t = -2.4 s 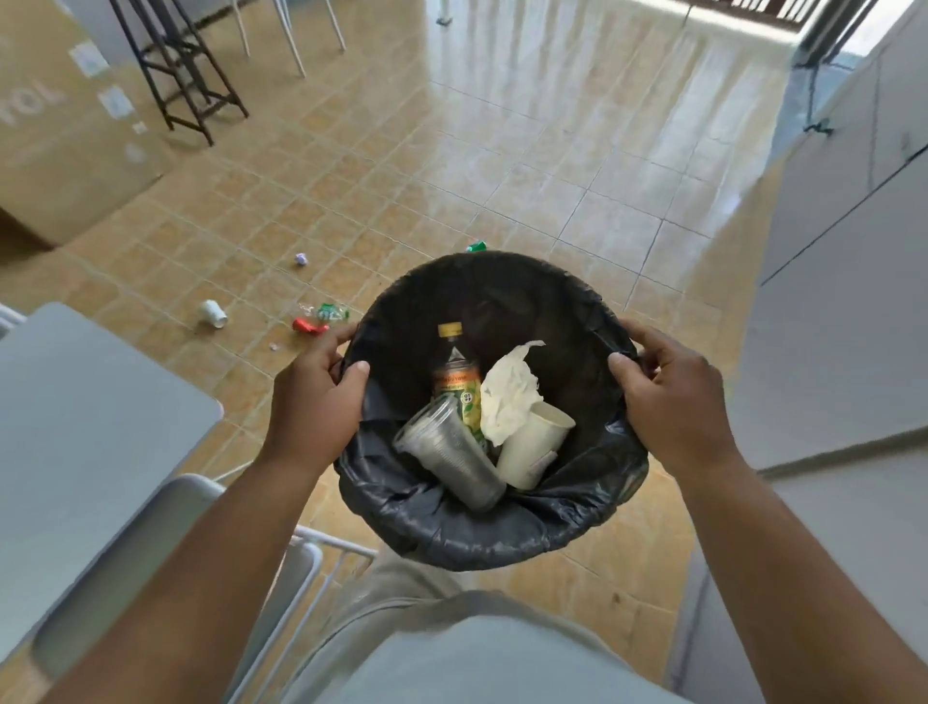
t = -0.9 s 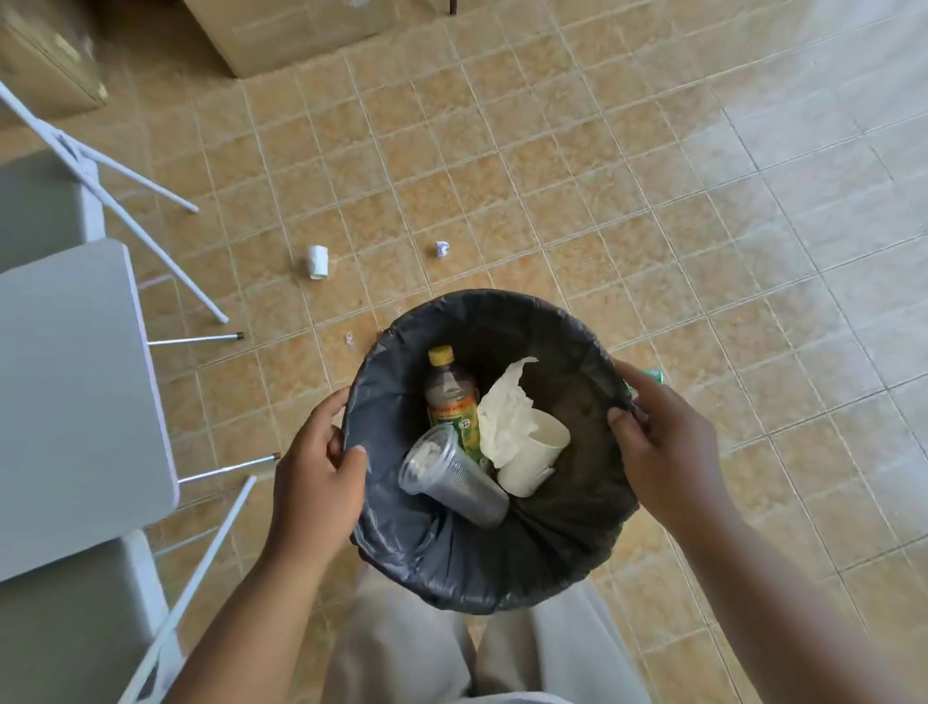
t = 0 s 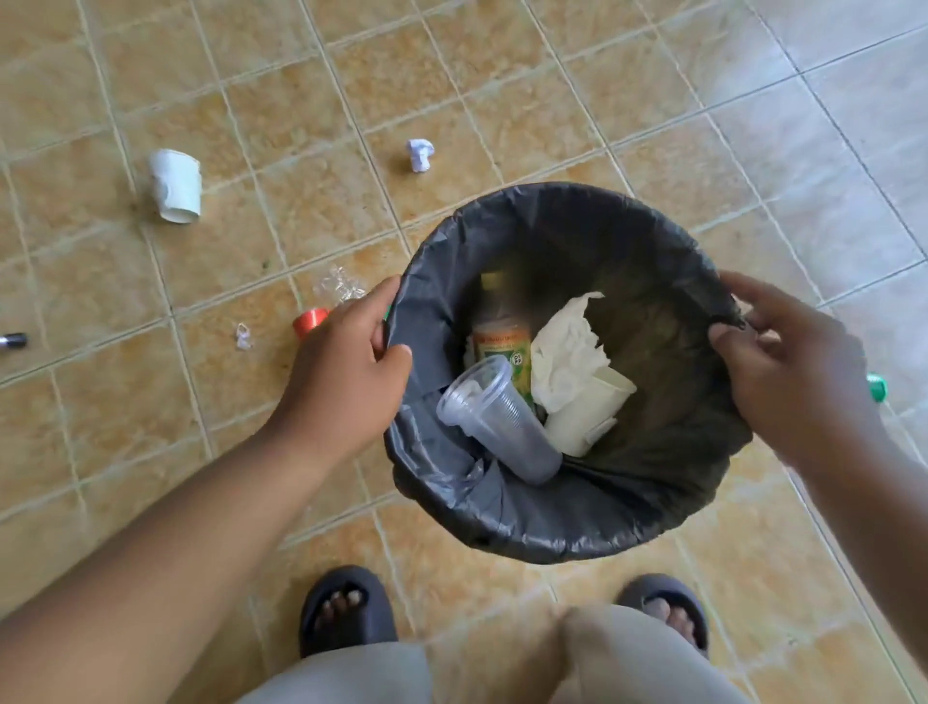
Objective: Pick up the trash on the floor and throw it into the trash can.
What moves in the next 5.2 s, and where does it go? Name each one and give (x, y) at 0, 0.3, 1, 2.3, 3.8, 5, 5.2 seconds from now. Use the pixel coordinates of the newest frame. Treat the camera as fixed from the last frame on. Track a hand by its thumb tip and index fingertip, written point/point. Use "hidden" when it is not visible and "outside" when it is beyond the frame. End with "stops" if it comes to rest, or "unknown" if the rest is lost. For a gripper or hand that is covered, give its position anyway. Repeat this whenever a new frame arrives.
trash can with black liner: (566, 372) (553, 269) (556, 238) (559, 245) stops
clear plastic bottle with green label: (339, 289) (339, 289) (339, 289) (386, 329) (539, 259) (519, 289) (519, 289)
red Coca-Cola can: (310, 322) (310, 322) (310, 322) (310, 322) (310, 322) (333, 355) (337, 349)
left hand: (393, 336)/(392, 259) (406, 237)/(410, 169) (454, 213)/(421, 141) (379, 336)/(407, 312) (533, 284)/(550, 229) (339, 362)/(293, 326) (333, 362)/(297, 315)
right hand: (714, 330)/(713, 269) (690, 232)/(698, 161) (635, 207)/(687, 151) (604, 224)/(651, 154) (612, 214)/(653, 147) (508, 378)/(492, 300) (508, 377)/(492, 299)

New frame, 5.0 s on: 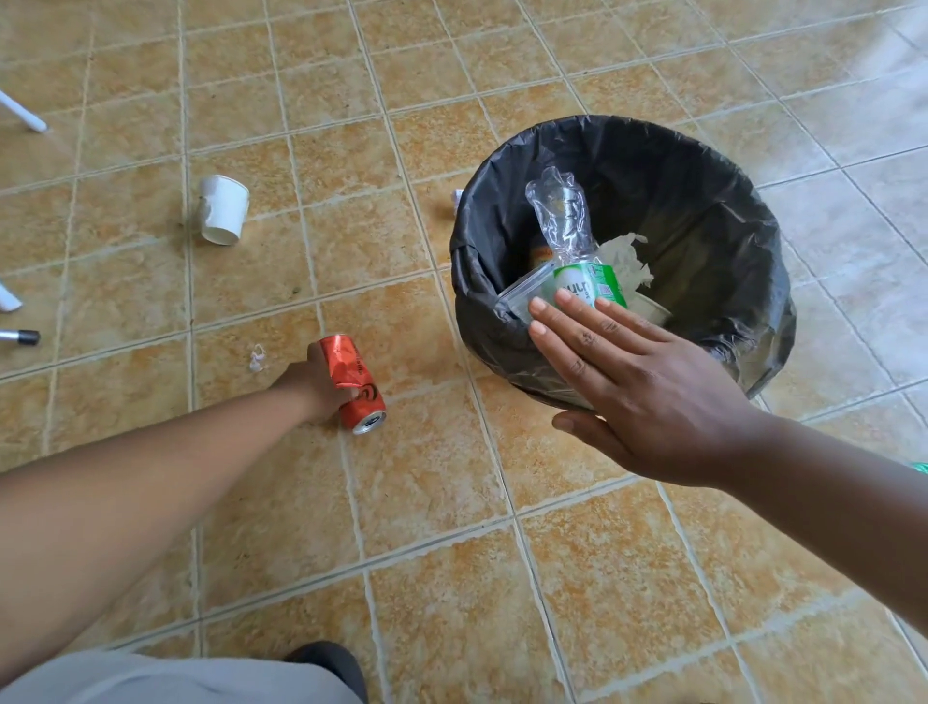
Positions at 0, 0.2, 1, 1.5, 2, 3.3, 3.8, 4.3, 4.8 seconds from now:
red Coca-Cola can: (349, 383) (355, 378) (608, 185) (591, 252) stops
green Sprite can: (921, 467) (921, 467) (921, 467) (921, 467) (921, 467) (893, 493) (918, 197) (708, 255) (662, 282)
left hand: (355, 391)/(312, 348) (348, 391)/(319, 337) (548, 204)/(550, 163) (538, 256)/(532, 213) (588, 395)/(594, 292) (635, 470)/(661, 342) (640, 466)/(665, 340) stops
right hand: (555, 406)/(543, 314) (556, 405)/(544, 313) (553, 426)/(542, 319) (553, 427)/(542, 318) (698, 303)/(677, 245) (888, 483)/(872, 463) outside (721, 221)/(755, 173) (707, 247)/(738, 196)

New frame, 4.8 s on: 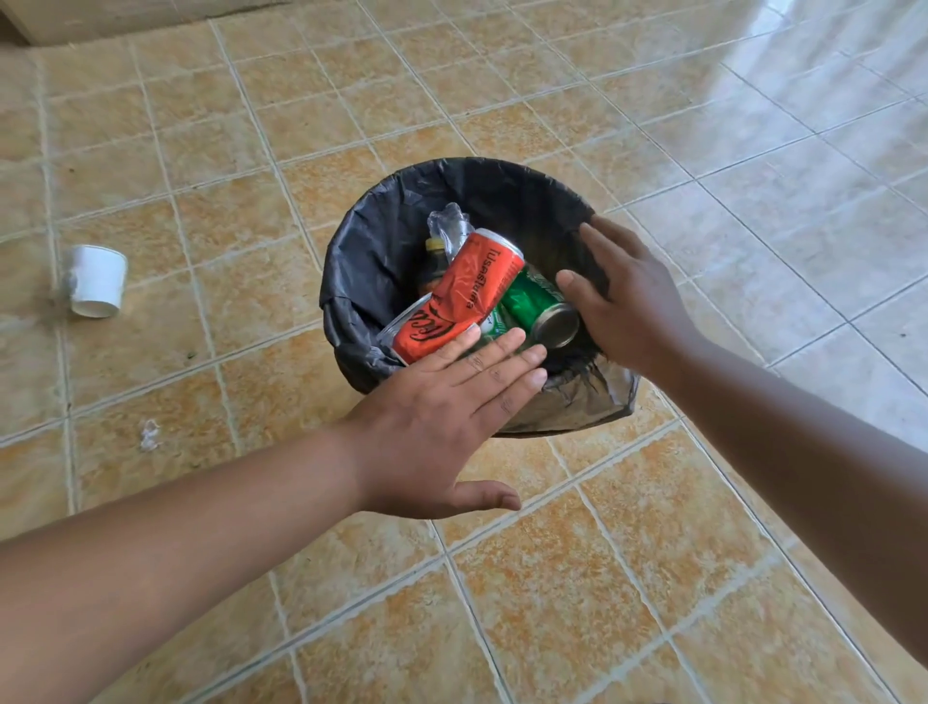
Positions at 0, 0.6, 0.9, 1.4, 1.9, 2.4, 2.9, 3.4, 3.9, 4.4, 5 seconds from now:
trash can with black liner: (478, 296) (478, 304) (476, 299) (349, 301) outside (138, 34) (188, 51) (191, 55) (186, 58) stops
clear plastic bottle with green label: (454, 240) (487, 331) (486, 338) (382, 339) (120, 158) (193, 89) (223, 102) (222, 100) (219, 101) (147, 30) (147, 30)
red Coca-Cola can: (460, 298) (459, 305) (458, 307) (339, 303) (37, 97) (142, 46) (188, 86) (190, 95) (197, 95) (200, 84) (200, 84)
green Sprite can: (534, 305) (536, 306) (537, 312) (443, 308) (200, 122) (222, 53) (251, 81) (255, 84) (253, 82) (237, 80) (237, 80)
left hand: (525, 489)/(535, 360) (376, 306)/(354, 252) (356, 308)/(353, 273) (217, 302)/(220, 254) outside (28, 75)/(22, 73) (99, 89)/(97, 75) (90, 90)/(48, 44) (97, 71)/(48, 38) (215, 119)/(194, 80) (217, 116)/(190, 69)
right hand: (562, 270)/(584, 220) (572, 278)/(587, 234) (608, 286)/(611, 237) (511, 276)/(498, 232) (266, 49)/(251, 20) outside (285, 26)/(278, 15) (287, 28)/(281, 14) (285, 26)/(281, 11) (323, 78)/(325, 109) (362, 239)/(360, 229)

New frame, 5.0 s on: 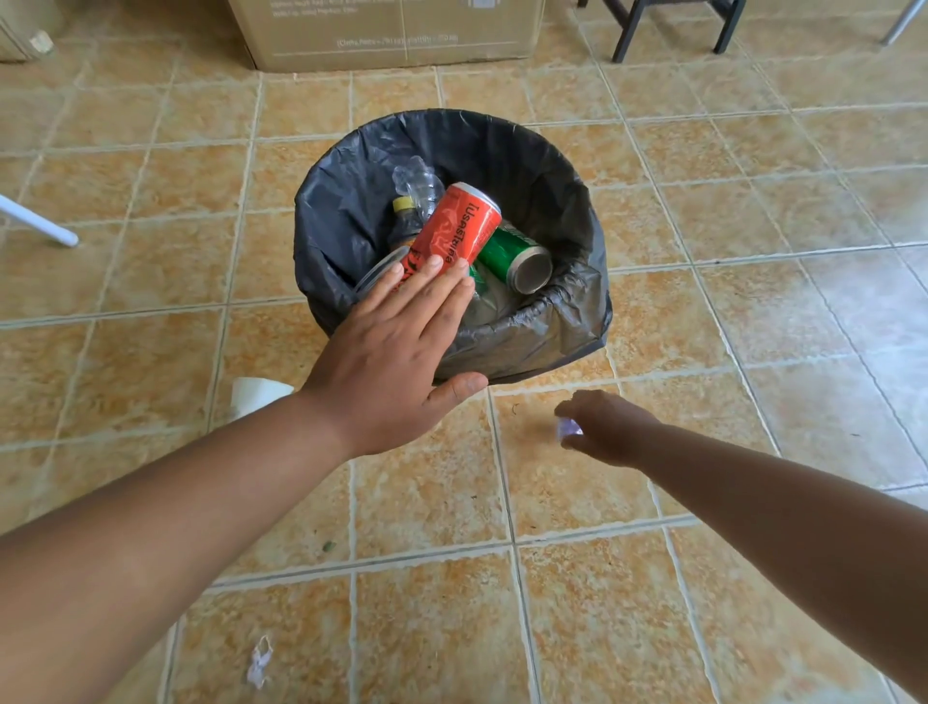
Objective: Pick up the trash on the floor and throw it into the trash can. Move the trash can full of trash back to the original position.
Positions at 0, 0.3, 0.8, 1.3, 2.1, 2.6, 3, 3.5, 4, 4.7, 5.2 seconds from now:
trash can with black liner: (452, 247) (452, 247) (452, 247) (452, 247) (452, 247) (452, 247) (452, 247) (452, 247) (455, 251) (449, 243) (406, 0)
clear plastic bottle with green label: (476, 280) (476, 280) (476, 280) (476, 280) (476, 280) (476, 280) (476, 280) (476, 280) (415, 193) (410, 199) outside
red Coca-Cola can: (450, 240) (450, 240) (450, 240) (450, 240) (450, 240) (450, 240) (450, 240) (450, 240) (443, 253) (445, 272) (417, 290)
green Sprite can: (513, 257) (513, 257) (513, 257) (513, 257) (513, 257) (513, 257) (513, 257) (513, 257) (513, 260) (512, 268) (607, 104)
crumpled white paper ball: (568, 428) (643, 246) (503, 284) (474, 311) (474, 311) (474, 311) (474, 311) (474, 311) (477, 310) (478, 333) (572, 518)
white paper cup: (258, 398) (258, 398) (258, 398) (258, 398) (260, 416) (214, 334) (302, 142) (359, 220) (373, 225) (375, 234) outside
left hand: (486, 368)/(462, 273) (486, 371)/(462, 273) (480, 369)/(458, 269) (473, 374)/(457, 272) (281, 466)/(276, 415) (252, 392)/(231, 333) (356, 282)/(329, 169) (396, 336)/(388, 257) (334, 255)/(326, 231) (352, 289)/(352, 254) unknown
right hand: (563, 440)/(559, 415) (630, 248)/(653, 220) (500, 292)/(509, 263) (493, 285)/(489, 245) (498, 283)/(493, 236) (497, 280)/(492, 235) (496, 282)/(493, 238) (494, 284)/(491, 242) (575, 214)/(582, 197) (574, 257)/(551, 242) outside

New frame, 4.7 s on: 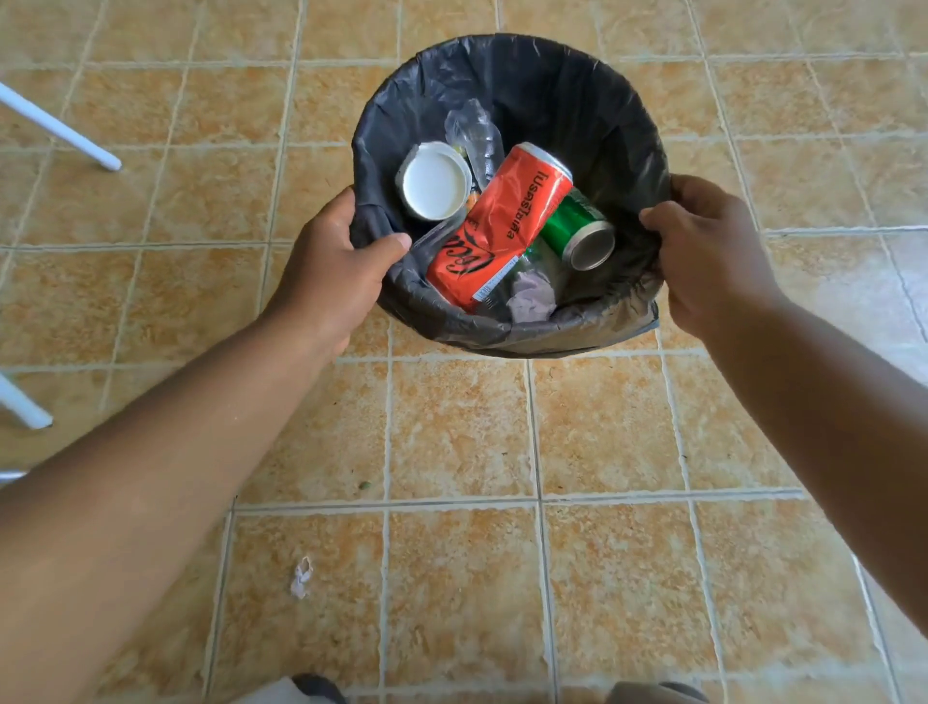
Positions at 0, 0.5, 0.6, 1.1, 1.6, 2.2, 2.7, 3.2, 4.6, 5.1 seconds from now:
trash can with black liner: (510, 196) outside hidden hidden hidden hidden hidden hidden hidden hidden
crumpled white paper ball: (531, 296) (779, 600) hidden hidden hidden hidden hidden hidden hidden hidden

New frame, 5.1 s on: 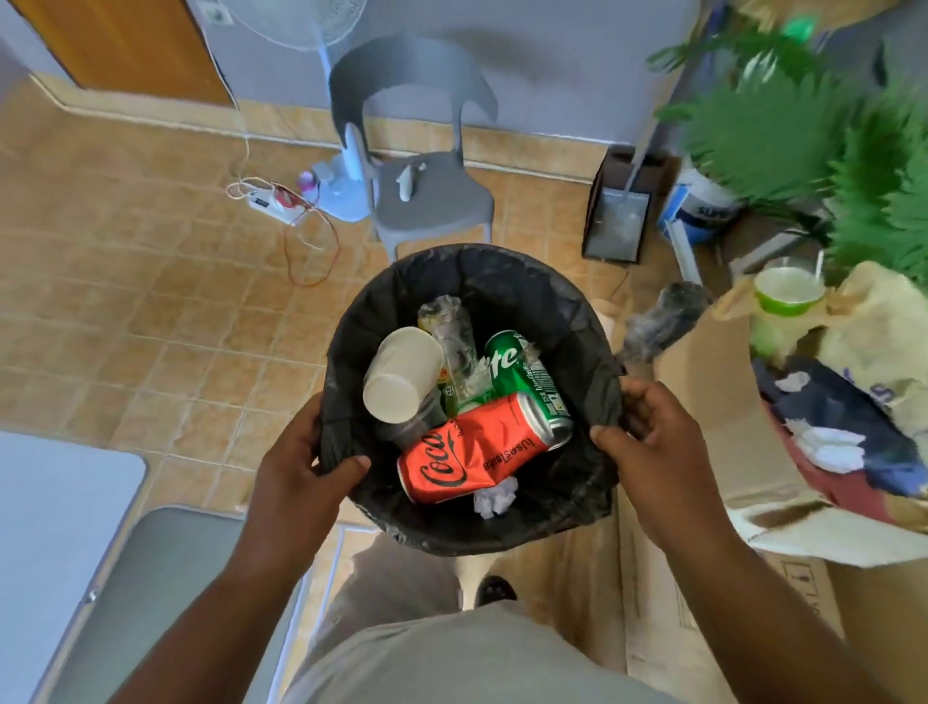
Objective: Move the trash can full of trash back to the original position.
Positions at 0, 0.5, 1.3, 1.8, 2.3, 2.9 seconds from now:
trash can with black liner: (471, 399) (344, 214) (131, 141) (16, 194) outside (131, 370)
clear plastic bottle with green label: (454, 345) (321, 176) (87, 121) outside outside (113, 373)
red Coca-Cola can: (474, 449) (351, 245) (157, 157) (46, 204) (23, 283) (152, 372)
green Sprite can: (526, 385) (380, 192) (150, 112) (22, 166) (1, 253) (134, 353)
crumpled white paper ball: (496, 498) (368, 273) (189, 163) (78, 203) (42, 280) (166, 368)
white paper cup: (402, 375) (286, 205) (69, 154) outside outside (113, 394)
left hand: (364, 466)/(351, 389) (277, 274)/(241, 224) (111, 219)/(40, 181) (18, 269)/outside outside (135, 416)/(113, 418)
right hand: (592, 428)/(598, 389) (442, 221)/(432, 182) (214, 109)/(195, 93) (82, 148)/(66, 139) (55, 231)/(52, 226) (168, 332)/(161, 327)

